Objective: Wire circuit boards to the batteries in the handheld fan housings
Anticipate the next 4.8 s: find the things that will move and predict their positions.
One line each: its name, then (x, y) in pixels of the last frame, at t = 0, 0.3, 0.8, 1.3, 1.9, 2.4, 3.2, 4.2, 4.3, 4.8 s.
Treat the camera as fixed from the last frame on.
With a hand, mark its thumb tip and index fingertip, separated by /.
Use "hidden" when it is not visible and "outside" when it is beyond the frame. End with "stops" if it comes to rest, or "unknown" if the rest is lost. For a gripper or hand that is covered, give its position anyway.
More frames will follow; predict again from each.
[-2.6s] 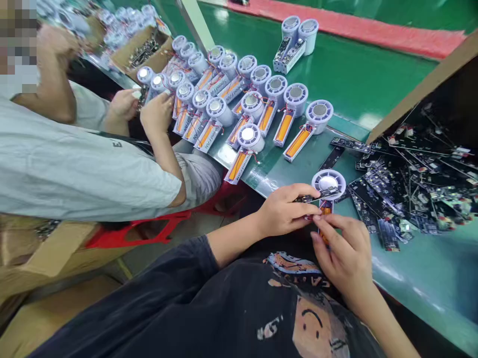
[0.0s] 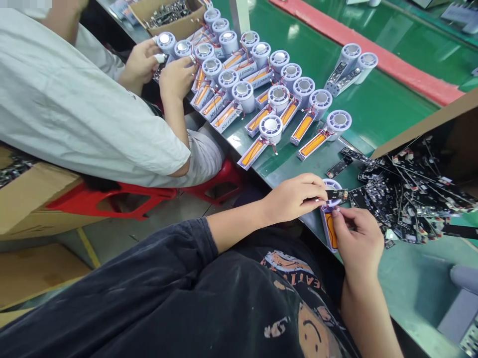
narrow black circuit board: (329, 197) (321, 211) (287, 191) (299, 191) (311, 209) (304, 215) (308, 215) (310, 215) (311, 215) (304, 209)
left hand: (323, 201)/(326, 204) (310, 218)/(310, 221) (277, 200)/(285, 176) (308, 207)/(306, 190) (317, 217)/(319, 216) (300, 212)/(316, 207) (298, 214)/(314, 208) (301, 218)/(316, 210) (302, 218)/(317, 211) (304, 212)/(315, 205)
right hand: (334, 211)/(332, 212) (337, 211)/(334, 211) (326, 216)/(325, 214) (320, 217)/(316, 213) (316, 214)/(311, 214) (315, 214)/(312, 217) (319, 214)/(315, 225) (317, 213)/(314, 227) (320, 212)/(315, 223) (319, 225)/(313, 221)

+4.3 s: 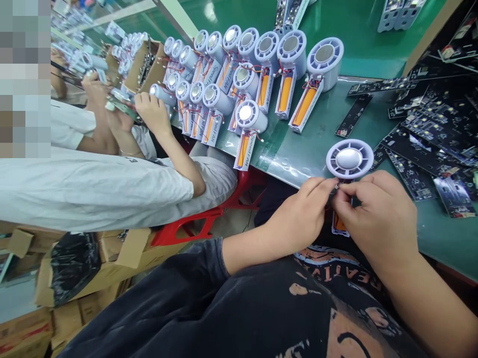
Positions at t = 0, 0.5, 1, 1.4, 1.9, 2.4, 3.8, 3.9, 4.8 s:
narrow black circuit board: (332, 193) (321, 188) (321, 187) (315, 198) (322, 189) (327, 194) (329, 191) stops
left hand: (321, 201)/(340, 184) (322, 192)/(335, 178) (322, 193)/(341, 177) (338, 200)/(338, 200) (330, 188)/(331, 178) (337, 201)/(343, 185) (335, 204)/(336, 178) (335, 204)/(337, 180) (336, 207)/(344, 182)
right hand: (341, 185)/(340, 202) (344, 203)/(333, 200) (354, 193)/(348, 191) (340, 197)/(336, 195) (354, 186)/(352, 188) (350, 187)/(355, 207) (355, 185)/(355, 187) (355, 186)/(354, 190) (350, 183)/(348, 187)

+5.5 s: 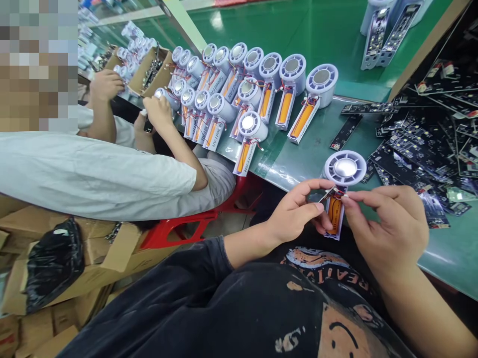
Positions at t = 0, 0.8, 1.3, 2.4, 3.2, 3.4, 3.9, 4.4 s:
narrow black circuit board: (323, 199) (326, 207) (326, 206) (325, 202) (325, 200) (330, 215) (367, 228) (350, 227)
left hand: (325, 207)/(334, 187) (326, 214)/(348, 199) (329, 211)/(344, 198) (328, 214)/(345, 198) (326, 209)/(338, 194) (337, 240)/(347, 190) (347, 220)/(364, 194) (331, 199)/(340, 198)
right hand: (345, 199)/(347, 199) (346, 201)/(349, 210) (344, 200)/(343, 205) (339, 195)/(342, 197) (351, 210)/(348, 211) (332, 223)/(332, 219) (366, 208)/(356, 213) (340, 218)/(337, 219)

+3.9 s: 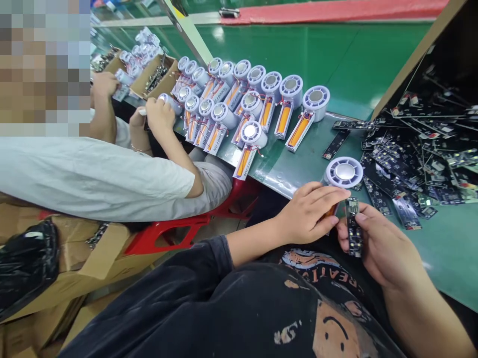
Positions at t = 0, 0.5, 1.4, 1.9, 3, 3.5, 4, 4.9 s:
lavender handheld fan housing with orange battery: (338, 188) (331, 191) (328, 192) (327, 193) (332, 195) stops
narrow black circuit board: (353, 228) (339, 227) (337, 223) (337, 222) (346, 220) (344, 215) (355, 211) (358, 211)
left hand: (336, 221)/(351, 199) (323, 202)/(331, 202) (319, 196)/(320, 196) (319, 195)/(319, 194) (325, 192)/(344, 163) (326, 192)/(337, 164) (328, 191)/(341, 160) (332, 196)/(349, 173)
right hand: (353, 210)/(345, 215) (331, 219)/(328, 221) (330, 216)/(325, 213) (329, 214)/(328, 220) (341, 211)/(340, 210) (339, 217)/(344, 201) (349, 213)/(352, 196) (353, 214)/(355, 197)

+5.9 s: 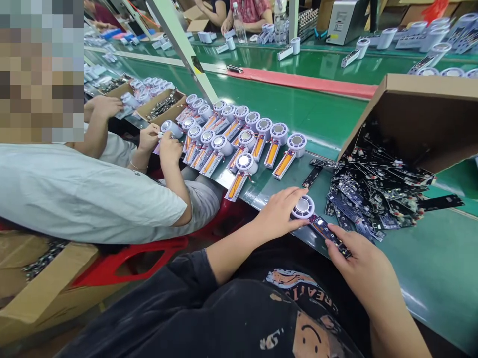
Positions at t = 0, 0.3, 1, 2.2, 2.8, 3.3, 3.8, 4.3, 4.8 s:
left hand: (306, 223)/(309, 193) (307, 222)/(309, 192) (306, 221)/(312, 192) (312, 224)/(316, 218) stops
right hand: (329, 238)/(326, 226) (326, 237)/(321, 225) (324, 234)/(319, 220) (321, 255)/(326, 233) (321, 251)/(331, 227) (330, 244)/(336, 234) (321, 245)/(323, 229) (324, 244)/(324, 228) (319, 245)/(319, 229)

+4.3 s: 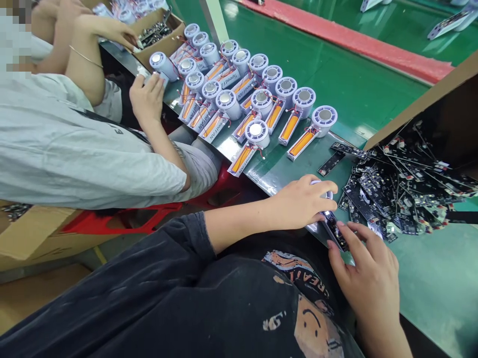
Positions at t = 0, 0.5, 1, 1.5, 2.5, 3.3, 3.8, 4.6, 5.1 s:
lavender handheld fan housing with orange battery: (314, 129) (314, 129) (314, 129) (314, 129) (314, 129) (314, 129) (314, 129) (311, 195) (334, 209)
narrow black circuit board: hidden hidden hidden hidden hidden hidden hidden (361, 207) (359, 271)
left hand: (322, 215)/(328, 210) (322, 214)/(327, 211) (322, 215)/(328, 210) (322, 215)/(328, 210) (321, 216)/(326, 211) (314, 216)/(338, 179) (302, 173)/(309, 168) (308, 235)/(313, 204) (328, 284)/(335, 251)
right hand: (332, 240)/(335, 224) (326, 239)/(329, 223) (326, 240)/(329, 222) (326, 240)/(329, 223) (344, 268)/(349, 252) (331, 239)/(342, 229) unknown

